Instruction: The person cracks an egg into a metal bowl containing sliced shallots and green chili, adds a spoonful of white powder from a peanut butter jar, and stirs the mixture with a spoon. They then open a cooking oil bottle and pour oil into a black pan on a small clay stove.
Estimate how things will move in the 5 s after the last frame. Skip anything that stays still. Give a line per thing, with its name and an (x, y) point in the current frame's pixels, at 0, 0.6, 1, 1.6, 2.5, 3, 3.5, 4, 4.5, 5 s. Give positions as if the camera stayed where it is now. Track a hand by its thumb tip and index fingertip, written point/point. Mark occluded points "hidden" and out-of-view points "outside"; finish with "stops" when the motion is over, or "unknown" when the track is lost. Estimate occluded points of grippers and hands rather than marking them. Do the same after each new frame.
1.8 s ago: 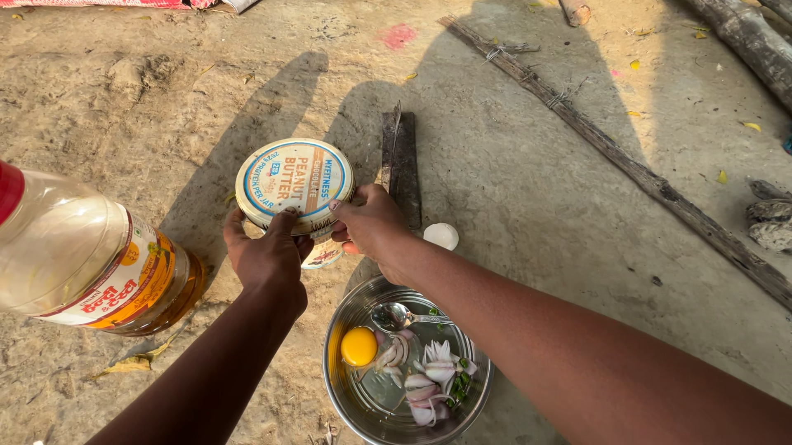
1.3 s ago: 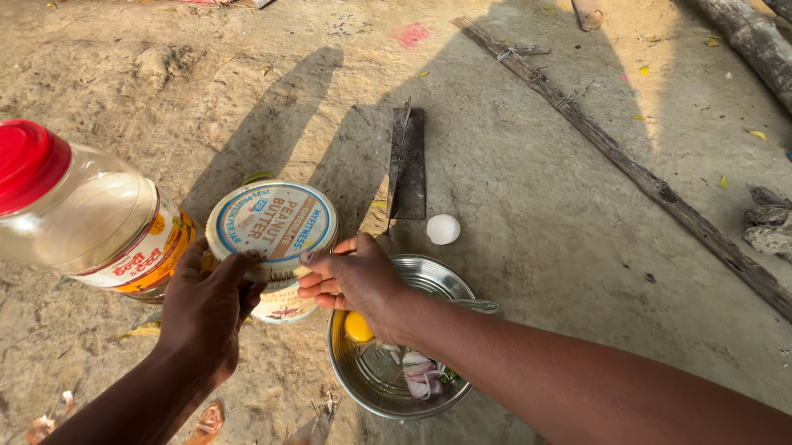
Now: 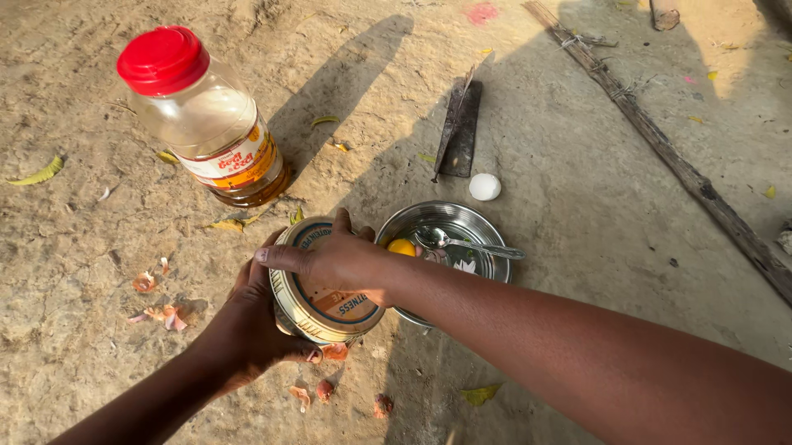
cream plastic peanut butter jar: (301, 315) (290, 323) (271, 326) (259, 297) (263, 303) stops
round peanut butter jar lid: (325, 279) (320, 280) (294, 295) (290, 242) (298, 204) (295, 183) (294, 199) (317, 196) stops
left hand: (323, 351)/(277, 224) (308, 351)/(291, 220) (273, 361)/(287, 250) (218, 304)/(241, 234) (263, 207)/(281, 214) (237, 198)/(246, 202) (236, 202)/(239, 201) (243, 227)/(256, 225) (275, 277)/(273, 258) (273, 267)/(267, 254)
right hand: (266, 251)/(312, 259) (276, 304)/(311, 205) (330, 369)/(238, 277) (286, 314)/(241, 180) (336, 118)/(275, 170) (344, 206)/(339, 225) (370, 147)/(338, 180) (381, 149)/(367, 175) (375, 151)/(363, 185) (381, 152)/(368, 182)

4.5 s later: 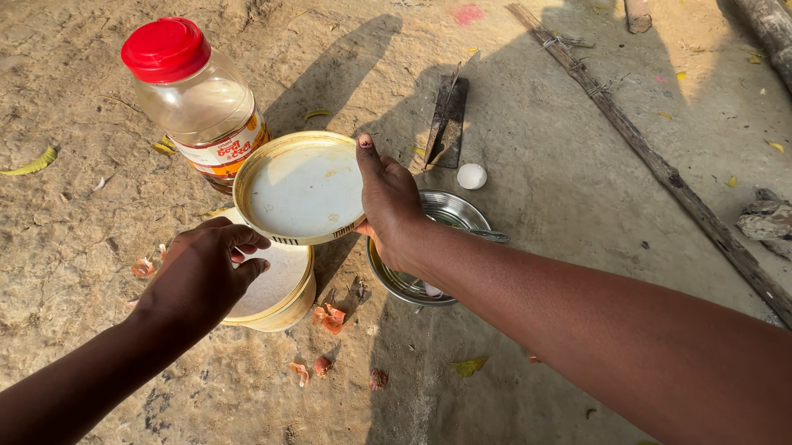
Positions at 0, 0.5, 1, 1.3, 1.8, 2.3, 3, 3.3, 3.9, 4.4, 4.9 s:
cream plastic peanut butter jar: (270, 282) (270, 282) (270, 282) (270, 282) (258, 271) (207, 257) (225, 271) (239, 278) (212, 237) (169, 281) (172, 272)
round peanut butter jar lid: (303, 188) (307, 186) (323, 205) (324, 211) (367, 210) (323, 263) (317, 284) (323, 289) (316, 267) (326, 233) (339, 240)
left hand: (265, 265)/(263, 246) (264, 255)/(257, 243) (233, 236)/(219, 201) (231, 238)/(224, 207) (219, 235)/(215, 219) (153, 222)/(171, 200) (179, 239)/(212, 205) (176, 251)/(220, 214) (136, 204)/(179, 163) (109, 261)/(103, 251) (302, 218)/(269, 184)
right hand: (366, 140)/(353, 175) (371, 141)/(358, 172) (374, 152)/(363, 178) (376, 160)/(364, 186) (410, 169)/(402, 192) (357, 210)/(350, 233) (345, 234)/(343, 246) (355, 240)/(353, 248) (364, 219)/(351, 239) (387, 197)/(371, 225) (390, 196)/(375, 215)

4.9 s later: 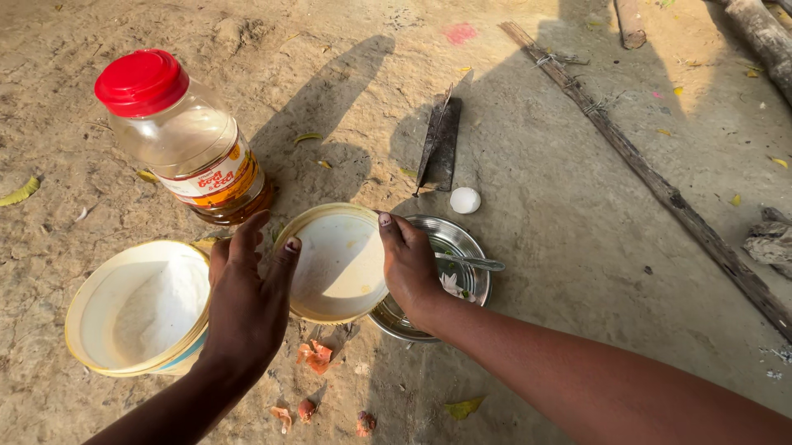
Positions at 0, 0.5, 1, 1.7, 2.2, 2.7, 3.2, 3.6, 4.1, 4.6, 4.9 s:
round peanut butter jar lid: (334, 263) (380, 258) (403, 242) (433, 221) (420, 216) (429, 212) (426, 213) (417, 226) (411, 229) (427, 218) (422, 214)
left hand: (294, 245)/(261, 210) (360, 288)/(373, 241) (384, 258)/(391, 247) (363, 246)/(364, 240) (369, 262)/(366, 256) (365, 245)/(367, 240) (366, 254)/(366, 246) (391, 237)/(393, 210) (381, 241)/(382, 243) (349, 221)/(349, 222) (362, 265)/(357, 230)
right hand: (386, 218)/(371, 237) (422, 209)/(404, 228) (452, 199)/(430, 216) (495, 200)/(475, 208) (484, 194)/(464, 203) (495, 192)/(471, 202) (490, 192)/(466, 202) (476, 199)/(453, 213) (469, 199)/(447, 214) (490, 198)/(467, 207) (486, 195)/(461, 205)

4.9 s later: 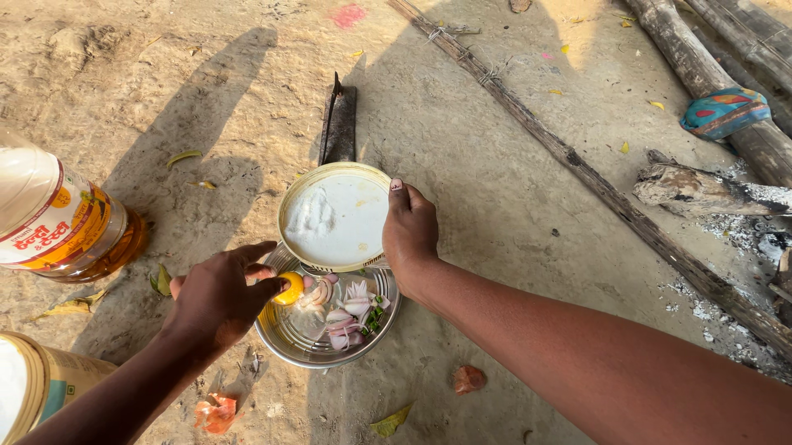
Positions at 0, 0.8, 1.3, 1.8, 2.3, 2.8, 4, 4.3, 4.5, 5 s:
cream plastic peanut butter jar: (37, 383) (37, 383) (37, 383) (37, 383) (37, 383) (37, 383) (37, 383) (37, 383) (37, 383) (115, 409)
round peanut butter jar lid: (338, 216) (207, 251) (16, 303) outside outside outside outside (14, 400) (24, 394) (17, 395)
left hand: (283, 284)/(273, 247) (129, 227)/(158, 236) outside/(12, 276) outside outside outside outside outside (3, 379)/(9, 300) (109, 419)/(68, 306)
right hand: (399, 185)/(378, 198) (291, 190)/(284, 225) (96, 241)/(136, 244) (32, 296)/(24, 246) (55, 321)/outside outside (183, 421)/(20, 316) (206, 424)/(8, 341) (210, 416)/(4, 350) (201, 417)/(8, 335)

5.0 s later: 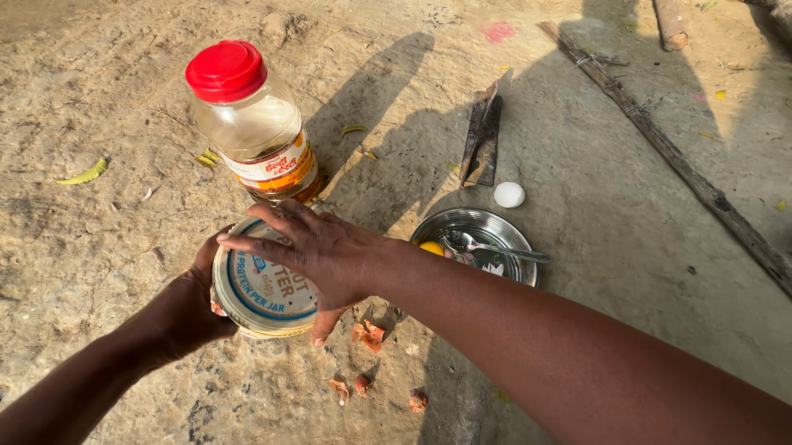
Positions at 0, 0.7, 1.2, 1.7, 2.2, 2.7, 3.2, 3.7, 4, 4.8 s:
cream plastic peanut butter jar: (262, 321) (282, 302) (288, 299) (281, 291) (269, 289) (254, 282) (239, 273) stops
round peanut butter jar lid: (270, 277) (303, 264) (314, 265) (313, 264) (297, 254) (236, 240) (230, 249) stops
steel bowl with egg and shallots: (473, 260) (473, 260) (473, 260) (473, 260) (473, 260) (473, 260) (473, 260) (473, 260) (461, 271) (441, 294)
metal spoon: (493, 248) (493, 248) (493, 248) (493, 248) (493, 248) (493, 248) (479, 248) (466, 248) (472, 253) (472, 242)
left hand: (246, 330)/(233, 232) (291, 328)/(256, 212) (288, 329)/(277, 212) (293, 330)/(269, 210) (260, 314)/(264, 216) (181, 238)/(180, 217) (334, 245)/(320, 186) (405, 265)/(409, 240) (392, 298)/(376, 263) (355, 297)/(354, 260)
right hand: (323, 349)/(226, 239) (354, 343)/(267, 227) (328, 345)/(286, 205) (338, 334)/(278, 210) (307, 335)/(288, 197) (288, 298)/(290, 223) (387, 257)/(389, 234) (476, 266)/(470, 268) (501, 269)/(495, 266) (478, 235)/(478, 237)

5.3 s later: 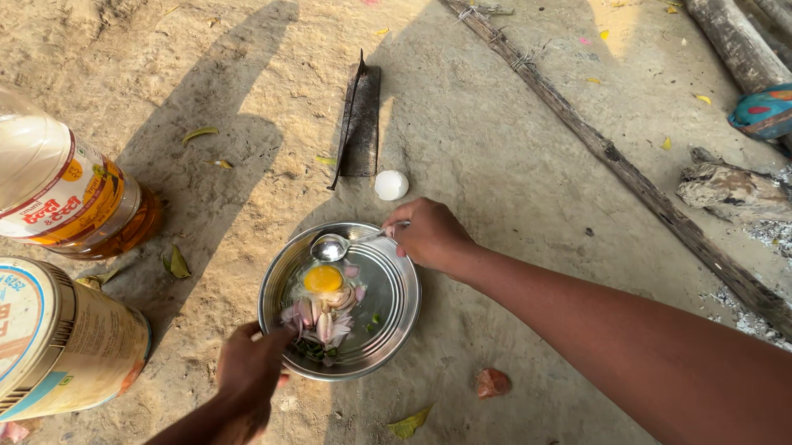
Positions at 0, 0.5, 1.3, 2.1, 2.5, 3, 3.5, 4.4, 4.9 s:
steel bowl with egg and shallots: (339, 300) (351, 268) (349, 268) (356, 267) (358, 268) (360, 261) (361, 254) (355, 261) (355, 258)
metal spoon: (360, 240) (370, 243) (360, 268) (375, 246) (384, 239) (363, 283) (407, 223) (365, 245) (394, 217)
left hand: (290, 340)/(270, 324) (275, 291)/(261, 257) (286, 299)/(278, 268) (292, 279)/(286, 257) (289, 282)/(289, 257) (291, 258)/(289, 238) (308, 281)/(296, 259) (291, 267)/(293, 234) (293, 276)/(285, 249)
right hand: (388, 239)/(383, 243) (394, 241)/(387, 246) (390, 237)/(378, 236) (412, 232)/(402, 234) (416, 244)/(403, 240) (409, 269)/(394, 265) (430, 233)/(422, 229) (418, 240)/(386, 232) (429, 229)/(406, 214)

